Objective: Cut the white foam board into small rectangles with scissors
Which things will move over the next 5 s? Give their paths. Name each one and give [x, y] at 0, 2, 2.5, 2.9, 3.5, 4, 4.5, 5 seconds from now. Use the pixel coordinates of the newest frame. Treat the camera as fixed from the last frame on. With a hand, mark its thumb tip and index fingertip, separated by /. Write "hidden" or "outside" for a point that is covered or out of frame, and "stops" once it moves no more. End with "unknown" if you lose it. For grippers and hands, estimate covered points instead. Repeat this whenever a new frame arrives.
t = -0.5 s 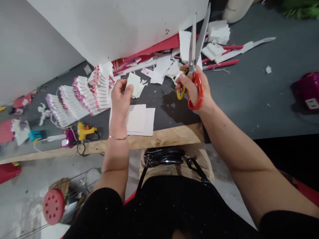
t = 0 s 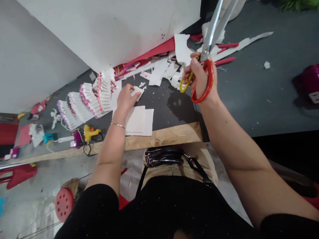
scissors with red and yellow handles: [204, 56] [183, 73] [189, 70] [182, 76] [188, 71] [189, 71] [191, 68] [183, 73]
long irregular white foam board piece: [182, 49] [167, 79] [174, 78] [168, 85] [173, 78] [173, 72] [176, 65] [169, 67]
small white foam rectangle: [137, 92] [128, 94] [130, 92] [124, 86] [128, 94] [152, 98] [164, 93] [161, 94]
left hand: [139, 95]/[134, 92] [148, 83]/[151, 78] [135, 97]/[130, 98] [124, 91]/[126, 92] [127, 99]/[128, 98] [155, 96]/[150, 100] [164, 91]/[157, 96] [161, 91]/[155, 96]
right hand: [191, 57]/[189, 60] [166, 87]/[176, 82] [178, 83]/[182, 80] [172, 91]/[176, 81] [175, 85]/[178, 78] [171, 83]/[179, 77] [170, 77]/[180, 73] [164, 86]/[174, 78]

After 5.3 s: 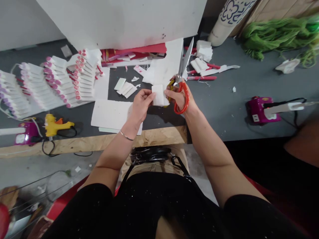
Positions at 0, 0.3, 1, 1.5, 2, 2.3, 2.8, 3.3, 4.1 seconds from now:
long irregular white foam board piece: [167, 70] [167, 72] [164, 71] [161, 70] [156, 65] [157, 62] [156, 56] [155, 58] [145, 72]
small white foam rectangle: [158, 95] [155, 94] [159, 97] [157, 96] [155, 94] [156, 92] [155, 90] stops
left hand: [156, 92]/[150, 96] [155, 90]/[148, 96] [161, 95]/[151, 97] [157, 92]/[153, 90] [153, 90]/[151, 90] [156, 91]/[156, 92] [156, 92]/[157, 91] [160, 94]/[157, 93] [154, 91]/[153, 96]
right hand: [159, 90]/[168, 82] [161, 90]/[169, 82] [163, 92]/[168, 84] [163, 94]/[166, 83] [160, 100]/[163, 83] [160, 97]/[164, 83] [164, 93]/[166, 82] [160, 97]/[164, 82] [165, 90]/[166, 82]

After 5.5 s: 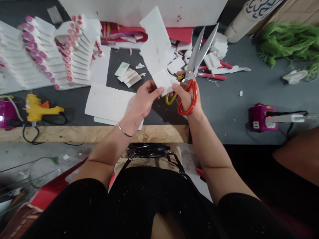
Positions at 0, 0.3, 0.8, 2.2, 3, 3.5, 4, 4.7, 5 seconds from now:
scissors with red and yellow handles: [190, 76] [190, 76] [189, 75] [193, 74] [192, 76] [191, 74] [179, 82] [197, 74] [176, 84]
long irregular white foam board piece: [157, 48] [164, 43] [164, 43] [159, 45] [158, 44] [149, 43] [133, 36] [153, 39] [121, 27]
small white foam rectangle: [162, 82] [166, 80] [165, 80] [164, 79] [163, 79] [157, 76] [148, 69] [160, 76] [144, 66]
left hand: [166, 87]/[159, 87] [164, 82]/[162, 85] [163, 80]/[161, 86] [167, 84]/[163, 89] [167, 85]/[164, 88] [162, 81]/[158, 86] [153, 74]/[148, 84] [163, 81]/[159, 86] [148, 70]/[145, 80]
right hand: [171, 86]/[174, 75] [169, 87]/[175, 74] [169, 87]/[174, 75] [173, 83]/[178, 74] [172, 86]/[176, 73] [179, 80]/[175, 73] [167, 94]/[169, 81] [176, 88]/[184, 71] [164, 102]/[172, 88]

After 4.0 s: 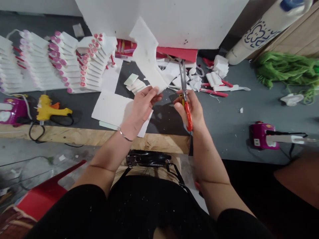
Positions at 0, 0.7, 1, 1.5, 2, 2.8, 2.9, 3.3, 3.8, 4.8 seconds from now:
scissors with red and yellow handles: [185, 95] [202, 90] [182, 97] [177, 101] [176, 100] [181, 104] [179, 103] [179, 101] stops
long irregular white foam board piece: [147, 53] [164, 57] [137, 46] [141, 43] [146, 41] [154, 44] [155, 43] [152, 43] [152, 44] [162, 46]
small white foam rectangle: [157, 81] [167, 88] [153, 79] [156, 81] [157, 81] [162, 81] [162, 81] [161, 81] [160, 81] [166, 85]
left hand: [160, 86]/[155, 94] [170, 93]/[165, 97] [157, 82]/[153, 90] [162, 85]/[156, 93] [164, 88]/[156, 95] [165, 88]/[161, 93] [166, 88]/[161, 94] [166, 87]/[162, 94] [166, 88]/[162, 95] [171, 93]/[167, 98]
right hand: [173, 106]/[175, 93] [182, 101]/[189, 86] [170, 113]/[177, 99] [164, 115]/[172, 102] [164, 114]/[171, 103] [177, 116]/[170, 107] [176, 116]/[170, 107] [174, 111]/[171, 108] [173, 112]/[170, 109] [173, 109]/[172, 109]

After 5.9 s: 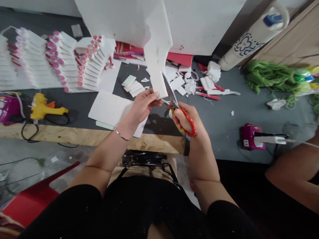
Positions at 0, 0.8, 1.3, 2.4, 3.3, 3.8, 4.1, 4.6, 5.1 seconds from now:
scissors with red and yellow handles: [175, 104] [177, 106] [177, 106] [175, 105] [175, 103] [176, 104] [176, 104] [175, 103] [187, 96]
long irregular white foam board piece: [159, 46] [165, 48] [177, 45] [175, 54] [182, 68] [184, 75] [184, 75] [184, 76] [169, 77]
small white foam rectangle: [159, 86] [152, 83] [155, 84] [152, 83] [154, 85] [156, 88] [156, 88] [156, 88] [160, 93]
left hand: [161, 91]/[157, 97] [151, 88]/[150, 90] [153, 88]/[153, 88] [149, 86]/[147, 82] [152, 86]/[149, 82] [154, 91]/[152, 85] [152, 91]/[151, 86] [152, 92]/[151, 85] [159, 99]/[158, 91]
right hand: [171, 107]/[166, 112] [179, 108]/[169, 113] [178, 107]/[169, 113] [176, 106]/[167, 113] [174, 105]/[169, 112] [172, 109]/[169, 112] [171, 109]/[170, 112] [170, 108]/[170, 113] [179, 100]/[177, 99]

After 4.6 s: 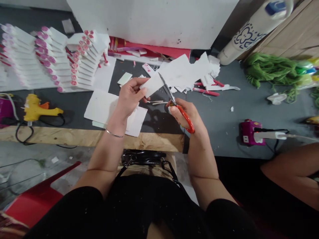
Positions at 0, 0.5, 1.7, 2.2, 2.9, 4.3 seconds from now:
scissors with red and yellow handles: [172, 100] [185, 93] [203, 95] [190, 97] [172, 102] [191, 89]
long irregular white foam board piece: [181, 72] [165, 73] stops
small white foam rectangle: [152, 85] [157, 91] [174, 96] [165, 96] [153, 87] [156, 91]
left hand: [148, 89]/[148, 83] [156, 96]/[155, 88] [171, 105]/[167, 97] [164, 97]/[160, 94] [153, 92]/[154, 87] [155, 91]/[155, 91]
right hand: [167, 106]/[168, 111] [176, 98]/[174, 97] [180, 100]/[189, 86] [171, 103]/[178, 92] [159, 113]/[166, 99] [191, 88]/[177, 87]

